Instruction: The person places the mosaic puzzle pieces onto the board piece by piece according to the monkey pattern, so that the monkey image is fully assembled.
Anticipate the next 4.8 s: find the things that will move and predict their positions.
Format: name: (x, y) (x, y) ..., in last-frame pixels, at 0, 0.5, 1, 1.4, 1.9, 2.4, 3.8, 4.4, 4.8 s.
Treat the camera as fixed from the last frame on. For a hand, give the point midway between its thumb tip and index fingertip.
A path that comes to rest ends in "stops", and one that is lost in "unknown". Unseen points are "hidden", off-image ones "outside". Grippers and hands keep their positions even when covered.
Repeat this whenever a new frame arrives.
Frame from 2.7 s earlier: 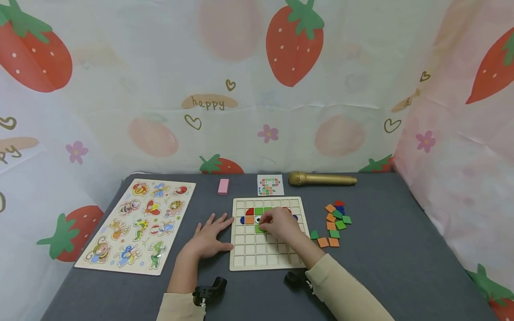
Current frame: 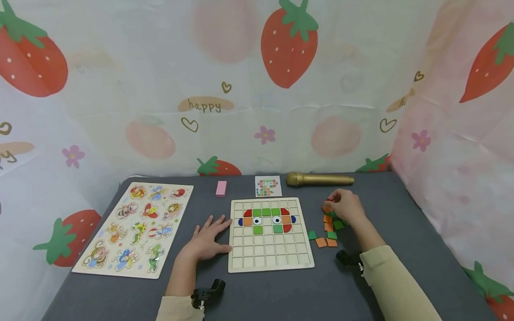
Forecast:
red quarter-circle tile: (328, 202) (300, 210) (273, 222) (252, 229) stops
orange square tile: (327, 210) (327, 210) (327, 210) (327, 210) (327, 210) (327, 210) (325, 209) (277, 230) (263, 238)
right hand: (319, 200) (294, 205) (270, 217) (251, 222) (245, 223) (257, 216) (314, 204) (274, 222) (260, 230)

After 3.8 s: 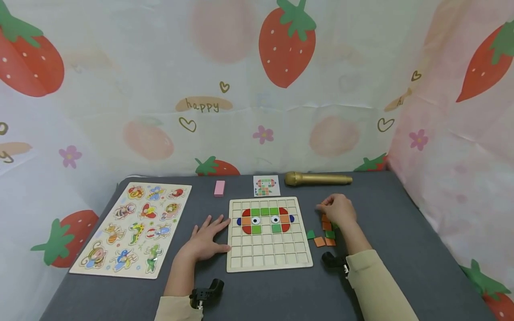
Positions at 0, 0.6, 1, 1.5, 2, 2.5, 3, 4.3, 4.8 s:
orange square tile: (323, 209) (276, 229) (261, 238) (257, 239) stops
orange square tile: (324, 218) (324, 218) (324, 218) (324, 218) (324, 218) (325, 218) (325, 218) (268, 234) (267, 238)
right hand: (313, 203) (273, 222) (258, 229) (254, 231) (252, 233) (292, 210) (318, 213) (265, 226) (263, 231)

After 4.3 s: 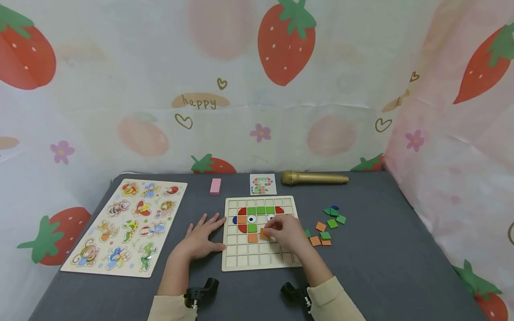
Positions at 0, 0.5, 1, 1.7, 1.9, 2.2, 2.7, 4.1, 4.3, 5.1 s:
orange square tile: (320, 226) (320, 226) (320, 226) (320, 226) (320, 227) (320, 227) (320, 227) (298, 220) (291, 224) (266, 243)
right hand: (261, 225) (259, 230) (259, 229) (275, 217) (284, 214) (299, 211) (315, 217) (292, 215) (286, 218) (263, 236)

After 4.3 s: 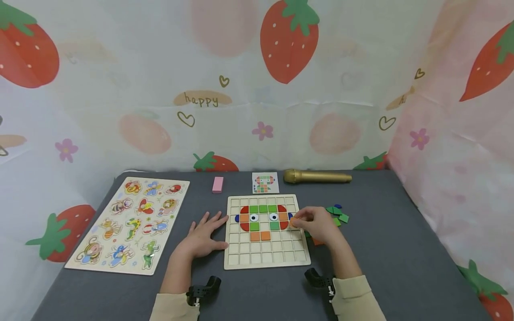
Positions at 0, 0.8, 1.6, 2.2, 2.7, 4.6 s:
orange square tile: (293, 223) (268, 241) (266, 246) stops
orange square tile: (317, 242) (317, 242) (317, 242) (317, 242) (318, 239) (267, 257)
right hand: (288, 217) (265, 235) (266, 236) (303, 227) (311, 235) (264, 249)

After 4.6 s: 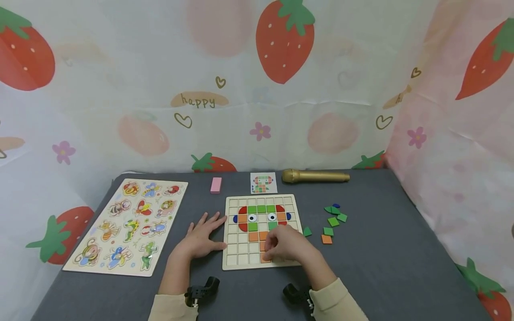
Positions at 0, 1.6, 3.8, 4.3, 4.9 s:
green square tile: (328, 231) (330, 230) (253, 240) (253, 246) (253, 247)
right hand: (262, 249) (320, 227) (251, 233) (250, 237) (251, 238)

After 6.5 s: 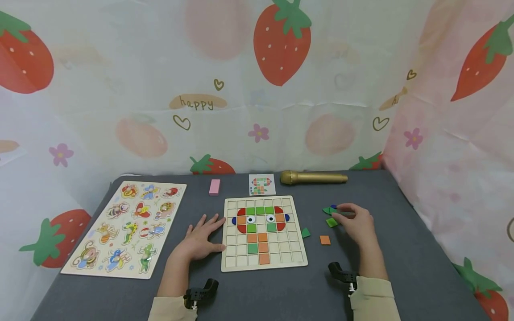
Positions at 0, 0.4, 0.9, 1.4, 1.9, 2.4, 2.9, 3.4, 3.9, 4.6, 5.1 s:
green square tile: (340, 218) (340, 218) (340, 218) (341, 217) (322, 207) (284, 217) (258, 238) (253, 256) stops
right hand: (328, 207) (335, 212) (333, 214) (334, 215) (317, 205) (281, 213) (257, 231) (251, 246) (251, 250) (256, 244) (280, 226)

